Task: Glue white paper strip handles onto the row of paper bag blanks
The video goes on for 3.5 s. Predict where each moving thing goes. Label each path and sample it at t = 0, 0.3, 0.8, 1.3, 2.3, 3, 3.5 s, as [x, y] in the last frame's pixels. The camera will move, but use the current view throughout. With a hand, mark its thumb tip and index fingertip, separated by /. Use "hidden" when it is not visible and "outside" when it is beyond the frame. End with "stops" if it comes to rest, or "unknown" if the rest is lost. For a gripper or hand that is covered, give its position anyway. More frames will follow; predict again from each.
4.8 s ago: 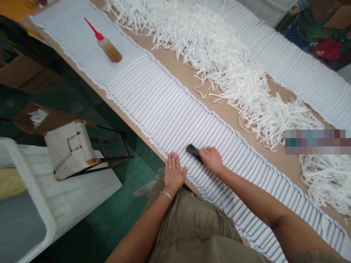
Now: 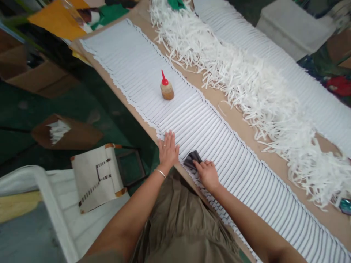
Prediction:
glue squeeze bottle with red nozzle: [167, 89] [167, 89] [167, 89] [165, 89] [186, 126] [208, 98] hidden
black folded scraper pad: [192, 161] [210, 171] [234, 166] [230, 164] stops
left hand: [176, 143]/[171, 132] [181, 149]/[177, 138] [168, 143]/[166, 131] [167, 92]/[165, 83] [113, 93]/[115, 96] [115, 92]/[119, 98] [116, 92]/[119, 97]
right hand: [193, 174]/[189, 167] [211, 187]/[205, 176] [230, 179]/[232, 172] [179, 149]/[184, 147] [191, 120]/[189, 120] [205, 97]/[220, 90] unknown

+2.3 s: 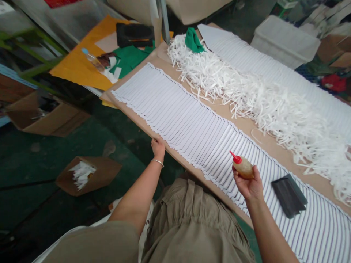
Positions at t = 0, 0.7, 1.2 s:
glue squeeze bottle with red nozzle: [243, 167] [267, 144] hidden
right hand: [254, 165]/[245, 161] [271, 147]/[281, 138] unknown

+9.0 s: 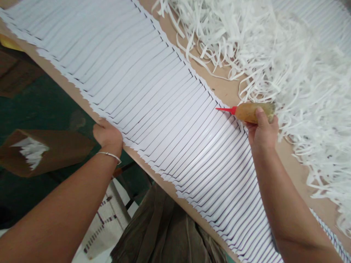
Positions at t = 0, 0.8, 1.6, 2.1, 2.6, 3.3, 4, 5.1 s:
glue squeeze bottle with red nozzle: [252, 113] [220, 153] [206, 179] [250, 110] [242, 116] [205, 158] hidden [221, 130]
right hand: [261, 109]/[265, 110] [225, 155]/[234, 149] [197, 193]/[220, 174] [259, 105]/[264, 107] [248, 113]/[254, 112] [206, 163]/[219, 152] unknown

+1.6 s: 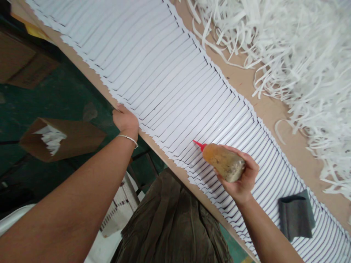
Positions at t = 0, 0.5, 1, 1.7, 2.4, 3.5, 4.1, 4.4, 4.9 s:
glue squeeze bottle with red nozzle: [222, 161] [267, 97] [258, 103] [218, 145] hidden [237, 117] [201, 150] [222, 142] [260, 86]
right hand: [212, 174]/[237, 156] [279, 90]/[283, 93] [266, 99]/[271, 100] [221, 148]/[233, 139] unknown

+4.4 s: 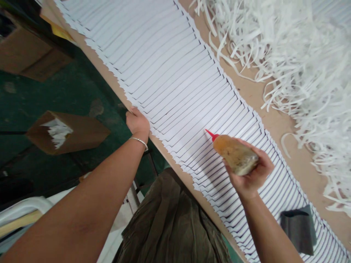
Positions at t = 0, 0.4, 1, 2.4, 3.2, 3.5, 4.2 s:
glue squeeze bottle with red nozzle: [234, 153] [272, 101] [260, 105] [263, 117] [257, 99] [241, 115] [200, 146]
right hand: [224, 162]/[252, 149] [284, 96]/[283, 98] [270, 101]/[273, 102] [259, 120]/[282, 114] [266, 94]/[270, 96] [248, 111]/[255, 112] [199, 150]/[216, 139]

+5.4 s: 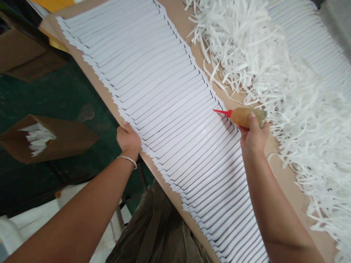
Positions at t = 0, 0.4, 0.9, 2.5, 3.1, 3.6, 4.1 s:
glue squeeze bottle with red nozzle: [246, 117] [232, 129] [205, 148] [253, 122] [245, 108] [232, 119] [208, 137]
left hand: [123, 123]/[130, 129] [125, 124]/[131, 127] [125, 123]/[131, 127] [103, 97]/[116, 102] [101, 97]/[111, 105] [102, 97]/[112, 104] unknown
right hand: [254, 114]/[259, 116] [238, 127]/[244, 127] [206, 150]/[219, 145] [262, 120]/[265, 119] [253, 103]/[258, 107] [237, 116]/[244, 117] [211, 137]/[221, 135]

